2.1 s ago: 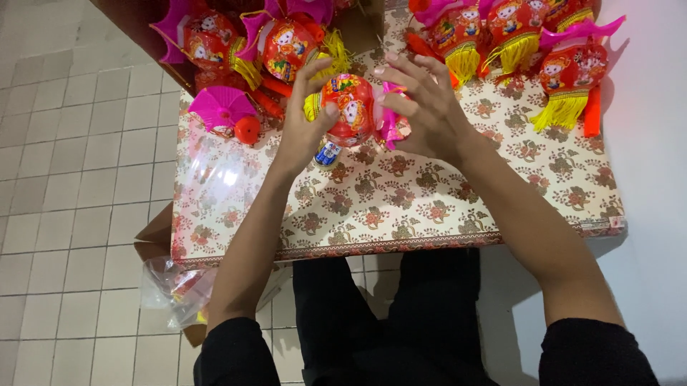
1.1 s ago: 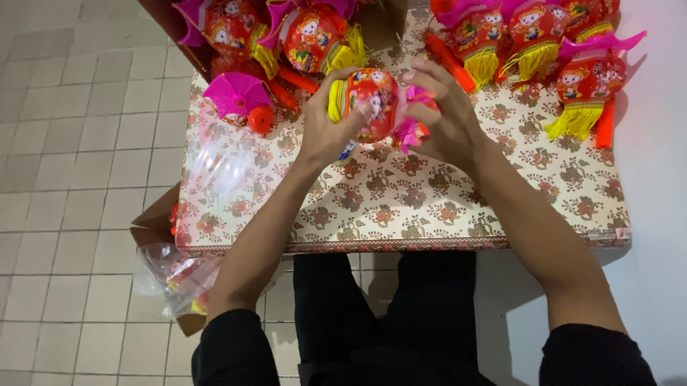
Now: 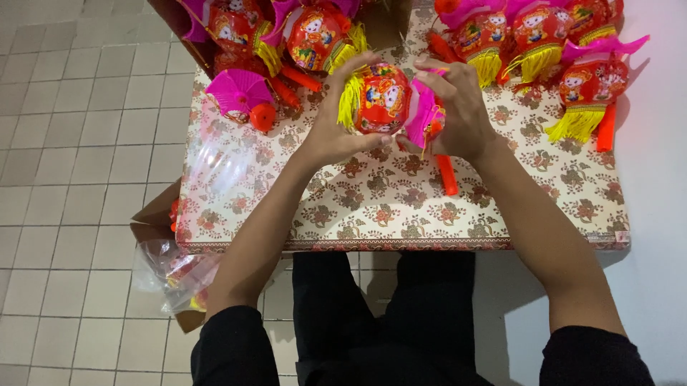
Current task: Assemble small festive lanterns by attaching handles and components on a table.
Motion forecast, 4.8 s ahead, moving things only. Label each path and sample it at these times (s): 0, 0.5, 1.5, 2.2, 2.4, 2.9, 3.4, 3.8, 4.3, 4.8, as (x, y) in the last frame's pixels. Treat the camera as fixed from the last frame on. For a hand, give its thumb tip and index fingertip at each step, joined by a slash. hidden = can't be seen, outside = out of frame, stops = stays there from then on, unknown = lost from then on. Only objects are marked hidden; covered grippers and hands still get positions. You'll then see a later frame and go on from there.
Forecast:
red lantern body with yellow tassel: (382, 99) (375, 95) (378, 96) (373, 96) (382, 91) (342, 75) (340, 88) (344, 90) (357, 90) (371, 94)
pink lantern roof with orange handle: (423, 110) (418, 107) (421, 105) (414, 107) (425, 107) (427, 101) (454, 98) (448, 108) (446, 112) (431, 112)
left hand: (389, 135)/(368, 60) (383, 116)/(362, 70) (364, 118)/(359, 111) (362, 107)/(365, 67) (390, 128)/(368, 57) (310, 74)/(348, 77) (296, 79)/(345, 64) (302, 82)/(343, 64) (326, 83)/(326, 73) (371, 109)/(359, 94)
right hand: (394, 135)/(421, 76) (400, 119)/(410, 87) (390, 129)/(415, 79) (387, 131)/(407, 80) (393, 136)/(424, 68) (391, 124)/(427, 76) (421, 122)/(478, 71) (420, 150)/(465, 72) (416, 145)/(437, 74) (407, 146)/(419, 78)

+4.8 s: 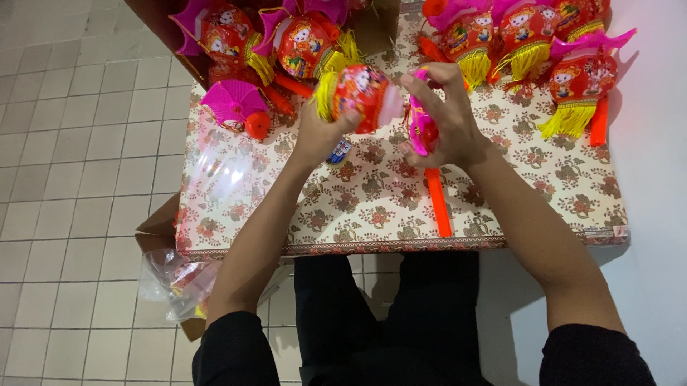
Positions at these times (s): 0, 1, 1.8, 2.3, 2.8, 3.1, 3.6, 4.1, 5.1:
pink lantern roof with orange handle: (420, 114) (417, 99) (411, 102) (408, 105) (403, 110) (412, 103) (414, 104) (410, 102) (409, 109)
left hand: (362, 114)/(351, 99) (372, 122)/(349, 65) (361, 116)/(346, 67) (366, 124)/(351, 69) (340, 100)/(339, 81) (367, 131)/(352, 76) (370, 136)/(355, 73) (344, 110)/(330, 47) (349, 115)/(352, 68)
right hand: (399, 148)/(406, 81) (391, 139)/(420, 68) (388, 145)/(410, 63) (387, 138)/(406, 69) (384, 136)/(390, 87) (391, 140)/(409, 60) (404, 128)/(403, 60) (386, 130)/(403, 64) (385, 143)/(404, 70)

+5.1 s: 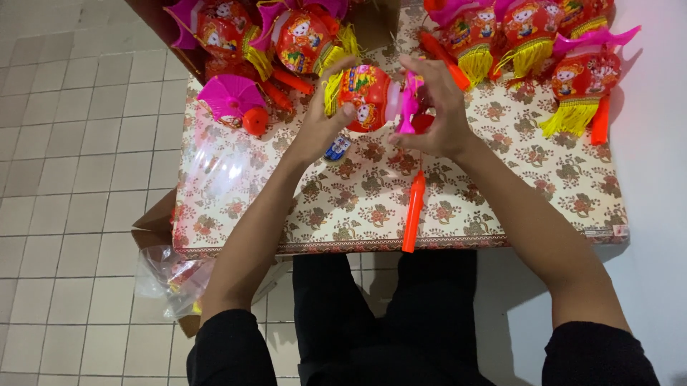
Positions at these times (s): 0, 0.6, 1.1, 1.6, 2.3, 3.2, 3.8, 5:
red lantern body with yellow tassel: (366, 98) (363, 94) (380, 93) (363, 94) (367, 111) (353, 108) (363, 110) (355, 94)
pink lantern roof with orange handle: (410, 102) (407, 97) (419, 91) (403, 104) (404, 102) (393, 105) (401, 104) (399, 107)
left hand: (350, 108)/(352, 60) (339, 105)/(334, 46) (349, 122)/(373, 80) (365, 114)/(351, 64) (364, 107)/(357, 73) (377, 138)/(361, 78) (393, 152)/(379, 89) (313, 100)/(317, 40)
right hand: (386, 137)/(405, 62) (384, 132)/(403, 57) (414, 90)/(395, 65) (386, 128)/(401, 68) (383, 138)/(403, 62) (382, 146)/(385, 64) (392, 135)/(387, 67) (377, 137)/(402, 66)

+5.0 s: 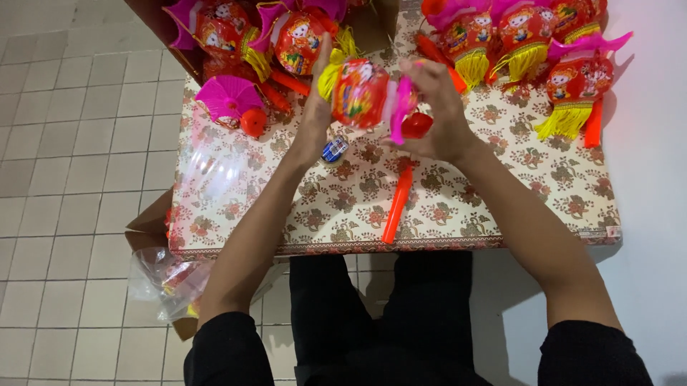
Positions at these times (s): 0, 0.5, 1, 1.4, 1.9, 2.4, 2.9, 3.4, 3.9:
red lantern body with yellow tassel: (360, 93) (366, 103) (360, 99) (359, 103) (355, 106) (348, 104) (363, 108) (364, 98) (382, 109)
pink lantern roof with orange handle: (403, 107) (403, 103) (401, 110) (402, 104) (391, 114) (388, 113) (406, 106) (407, 97) (419, 97)
left hand: (318, 98)/(322, 39) (363, 131)/(360, 76) (359, 108)/(352, 67) (363, 129)/(349, 72) (351, 104)/(347, 75) (346, 101)/(342, 72) (378, 138)/(354, 83) (354, 121)/(340, 51) (384, 147)/(370, 83)
right hand: (379, 137)/(407, 67) (390, 120)/(389, 67) (381, 137)/(400, 70) (381, 143)/(401, 58) (379, 143)/(389, 75) (377, 131)/(374, 91) (386, 135)/(396, 66) (385, 129)/(401, 55) (413, 105)/(400, 68)

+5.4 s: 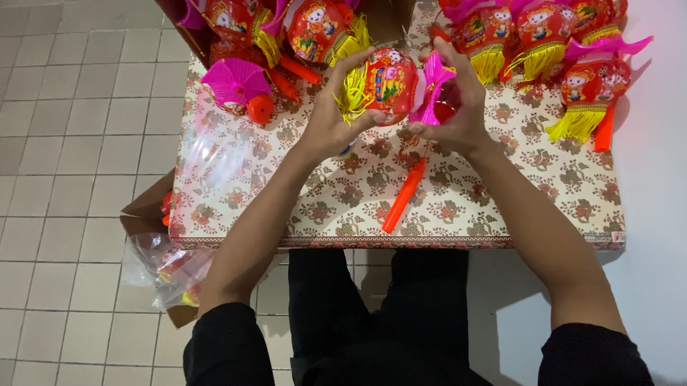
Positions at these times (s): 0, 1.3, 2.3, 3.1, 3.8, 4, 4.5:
pink lantern roof with orange handle: (433, 90) (434, 93) (432, 98) (437, 97) (432, 104) stops
left hand: (385, 113)/(370, 54) (392, 124)/(374, 59) (385, 112)/(379, 66) (395, 140)/(384, 73) (394, 125)/(382, 64) stops
right hand: (406, 123)/(438, 42) (406, 123)/(444, 43) (399, 132)/(435, 53) (423, 119)/(425, 54) (398, 136)/(432, 64) (397, 138)/(434, 63) (399, 142)/(433, 63)

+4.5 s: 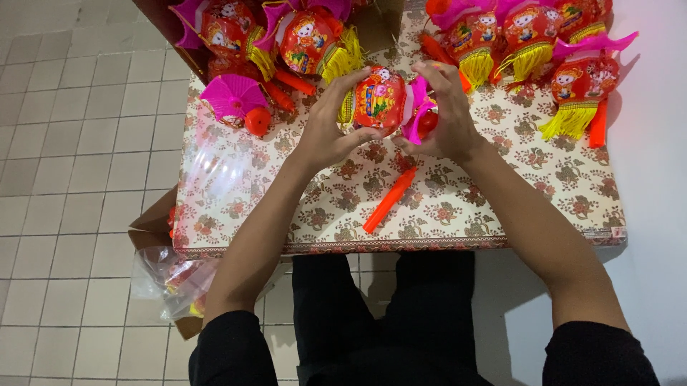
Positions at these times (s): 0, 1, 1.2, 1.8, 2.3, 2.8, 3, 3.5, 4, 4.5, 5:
red lantern body with yellow tassel: (379, 102) (353, 86) (330, 70) (345, 73) (386, 104) (451, 66) (515, 69) (540, 67) (545, 80) (539, 86) (539, 86)
pink lantern roof with orange handle: (419, 108) (392, 60) (344, 30) (350, 29) (400, 61) (452, 23) (518, 23) (559, 26) (576, 44) (557, 50) (554, 52)
left hand: (385, 135)/(367, 73) (355, 114)/(327, 78) (304, 84)/(302, 83) (307, 78)/(313, 43) (362, 97)/(365, 75) (378, 104)/(376, 81) (391, 109)/(388, 91) (388, 116)/(387, 103) (390, 120)/(390, 107) (388, 122)/(392, 110) (315, 77)/(317, 67)
right hand: (392, 146)/(419, 69) (401, 117)/(448, 25) (386, 114)/(409, 58) (431, 77)/(432, 46) (432, 83)/(443, 47) (456, 54)/(492, 19) (506, 48)/(600, 6) (531, 51)/(623, 25) (548, 49)/(643, 26) (626, 47)/(636, 40) (615, 40)/(641, 48)

